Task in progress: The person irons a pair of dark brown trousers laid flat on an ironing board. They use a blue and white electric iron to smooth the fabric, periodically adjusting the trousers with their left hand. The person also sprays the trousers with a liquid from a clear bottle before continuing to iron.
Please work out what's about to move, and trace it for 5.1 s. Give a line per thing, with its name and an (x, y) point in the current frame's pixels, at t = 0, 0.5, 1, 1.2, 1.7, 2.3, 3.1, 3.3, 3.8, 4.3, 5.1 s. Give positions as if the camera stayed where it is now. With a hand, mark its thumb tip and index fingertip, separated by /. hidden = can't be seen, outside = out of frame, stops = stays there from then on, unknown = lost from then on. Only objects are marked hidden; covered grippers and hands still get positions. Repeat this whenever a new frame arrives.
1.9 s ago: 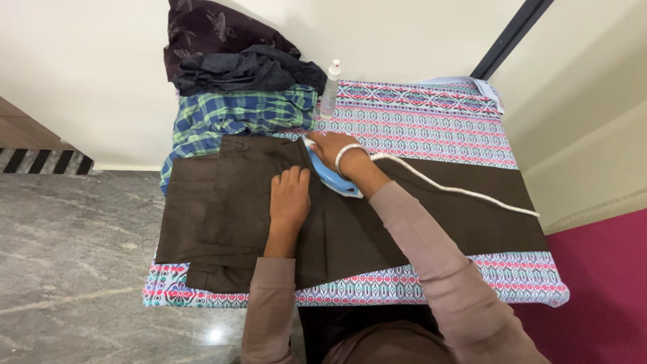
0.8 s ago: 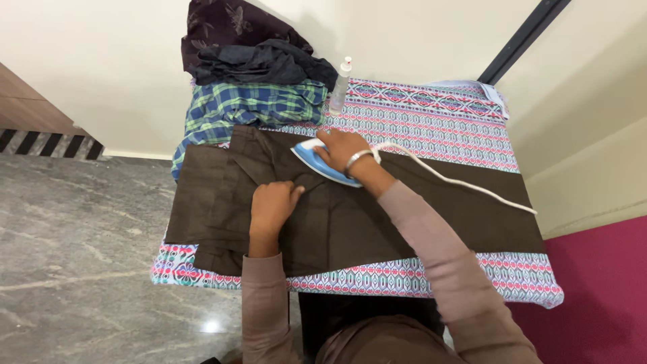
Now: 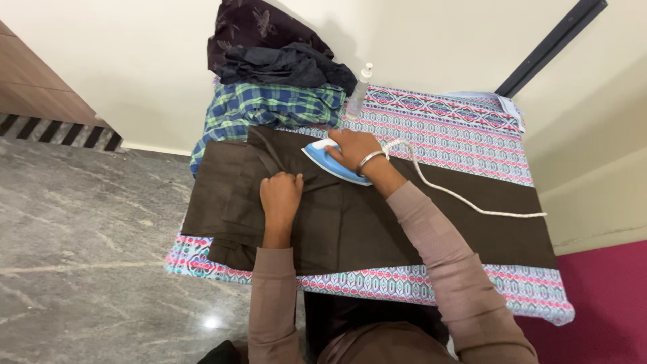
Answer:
blue and white electric iron: (339, 161) (309, 145) (342, 160) (335, 156) (321, 151) (359, 169) (358, 169) (384, 186) (330, 156) (354, 164) (346, 166)
right hand: (325, 148)/(331, 138) (294, 131)/(300, 123) (329, 150)/(333, 140) (323, 149)/(327, 138) (307, 139)/(313, 129) (346, 160)/(351, 149) (346, 159)/(355, 148) (370, 174)/(381, 164) (314, 144)/(320, 133) (339, 152)/(347, 140) (331, 156)/(339, 145)

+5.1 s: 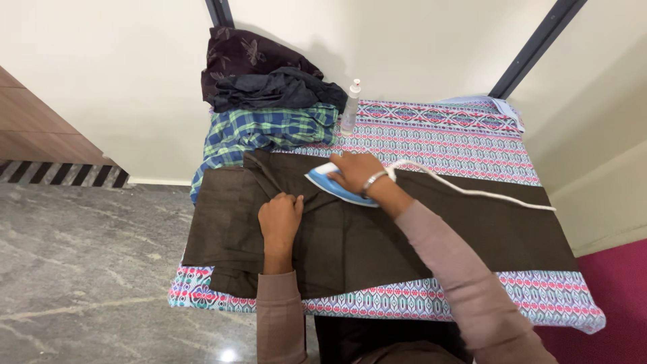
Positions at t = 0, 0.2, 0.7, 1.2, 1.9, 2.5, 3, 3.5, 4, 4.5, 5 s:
blue and white electric iron: (344, 183) (318, 170) (360, 173) (461, 195) (432, 198) (428, 195) (426, 195) (392, 195) (407, 227) (364, 256) (343, 275)
left hand: (300, 197)/(292, 207) (300, 197)/(292, 207) (317, 200)/(308, 182) (305, 186)/(293, 165) (353, 161)/(356, 134) (370, 183)/(350, 159) (358, 262)/(343, 227) (347, 284)/(333, 270) (338, 277)/(333, 275) (318, 217)/(314, 213) (285, 264)/(280, 256)
right hand: (328, 175)/(335, 163) (300, 161)/(304, 148) (343, 163)/(348, 151) (449, 184)/(456, 174) (418, 188)/(423, 175) (416, 186)/(421, 171) (414, 184)/(423, 174) (382, 189)/(394, 176) (396, 227)/(409, 213) (353, 263)/(363, 242) (333, 281)/(341, 262)

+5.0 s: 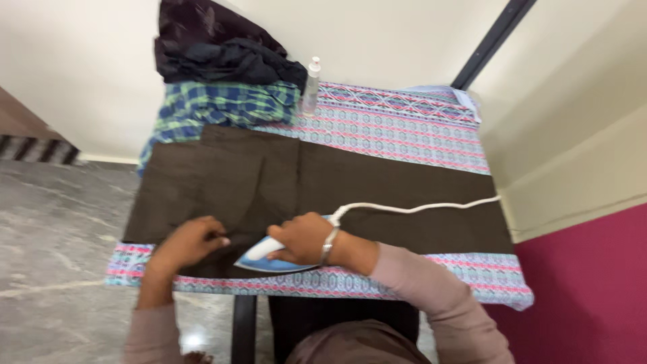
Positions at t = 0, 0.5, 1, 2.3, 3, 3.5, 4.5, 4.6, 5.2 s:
blue and white electric iron: (282, 252) (252, 268) (248, 266) (295, 255) (355, 234) (383, 232) (465, 226) (458, 227) (362, 209)
left hand: (226, 243)/(222, 234) (227, 238)/(223, 234) (229, 238)/(224, 233) (234, 238)/(224, 234) (244, 237)/(234, 231) (283, 199)/(279, 191) (302, 176)/(290, 156) stops
right hand: (270, 258)/(281, 239) (231, 278)/(249, 260) (225, 278)/(241, 259) (281, 267)/(291, 245) (343, 236)/(360, 220) (372, 230)/(391, 218) (458, 220)/(476, 214) (450, 222)/(470, 216) (349, 194)/(370, 191)

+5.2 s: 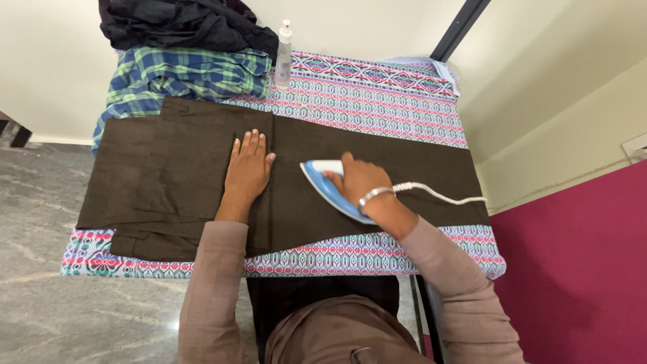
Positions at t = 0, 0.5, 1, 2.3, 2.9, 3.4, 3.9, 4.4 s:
blue and white electric iron: (339, 188) (294, 138) (381, 149) (349, 206) (468, 181) (376, 182) (339, 152) (461, 169)
right hand: (324, 172)/(346, 169) (275, 117)/(297, 116) (369, 125)/(391, 122) (336, 193)/(360, 191) (462, 154)/(484, 161) (366, 175)/(385, 166) (325, 133)/(347, 129) (455, 144)/(475, 149)

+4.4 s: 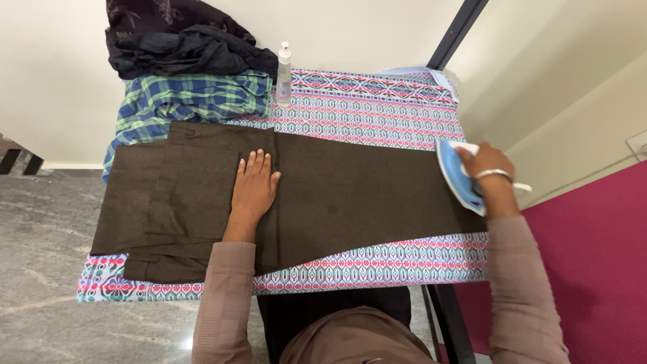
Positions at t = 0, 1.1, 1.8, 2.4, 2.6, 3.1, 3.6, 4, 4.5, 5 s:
blue and white electric iron: (465, 174) (413, 170) (413, 115) (417, 86) (413, 78) (410, 57) (413, 48) (417, 44) stops
dark brown trousers: (286, 198) (286, 198) (286, 198) (286, 198) (286, 198) (286, 198) (286, 198) (286, 198) (305, 194) (305, 197)
left hand: (278, 174)/(267, 155) (278, 173)/(267, 155) (276, 173)/(265, 155) (279, 180)/(267, 161) (276, 185)/(266, 165) (280, 188)/(270, 168) (281, 180)/(272, 159) (269, 170)/(256, 156) (239, 190)/(237, 194) (326, 188)/(324, 189)
right hand: (457, 149)/(478, 153) (401, 147)/(422, 149) (420, 108)/(426, 111) (424, 91)/(432, 90) (420, 81)/(427, 82) (417, 62)/(425, 64) (416, 63)/(444, 57) (368, 185)/(372, 157) (380, 209)/(383, 197) (378, 205)/(375, 196)

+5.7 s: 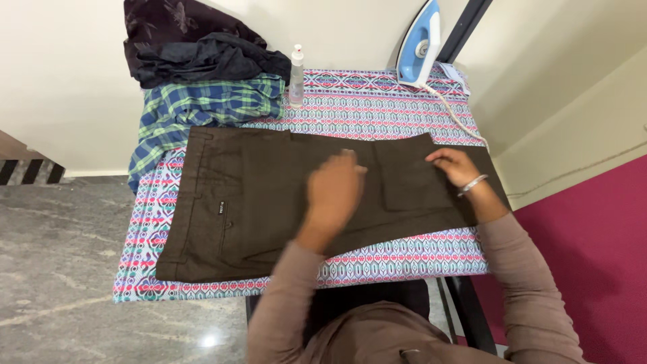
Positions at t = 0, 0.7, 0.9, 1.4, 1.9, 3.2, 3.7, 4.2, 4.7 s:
left hand: (361, 168)/(348, 162) (273, 194)/(259, 172) (283, 194)/(275, 171) (370, 225)/(367, 196) (369, 224)/(365, 194) (403, 235)/(403, 233) (405, 234)/(404, 232) (420, 235)/(416, 228) (277, 232)/(275, 221)
right hand: (438, 163)/(432, 160) (528, 162)/(522, 160) (528, 158)/(522, 155) (490, 169)/(502, 168) (511, 179)/(507, 174) (421, 206)/(423, 202) (401, 146)/(402, 141) (410, 134)/(408, 124) (299, 113)/(297, 101)

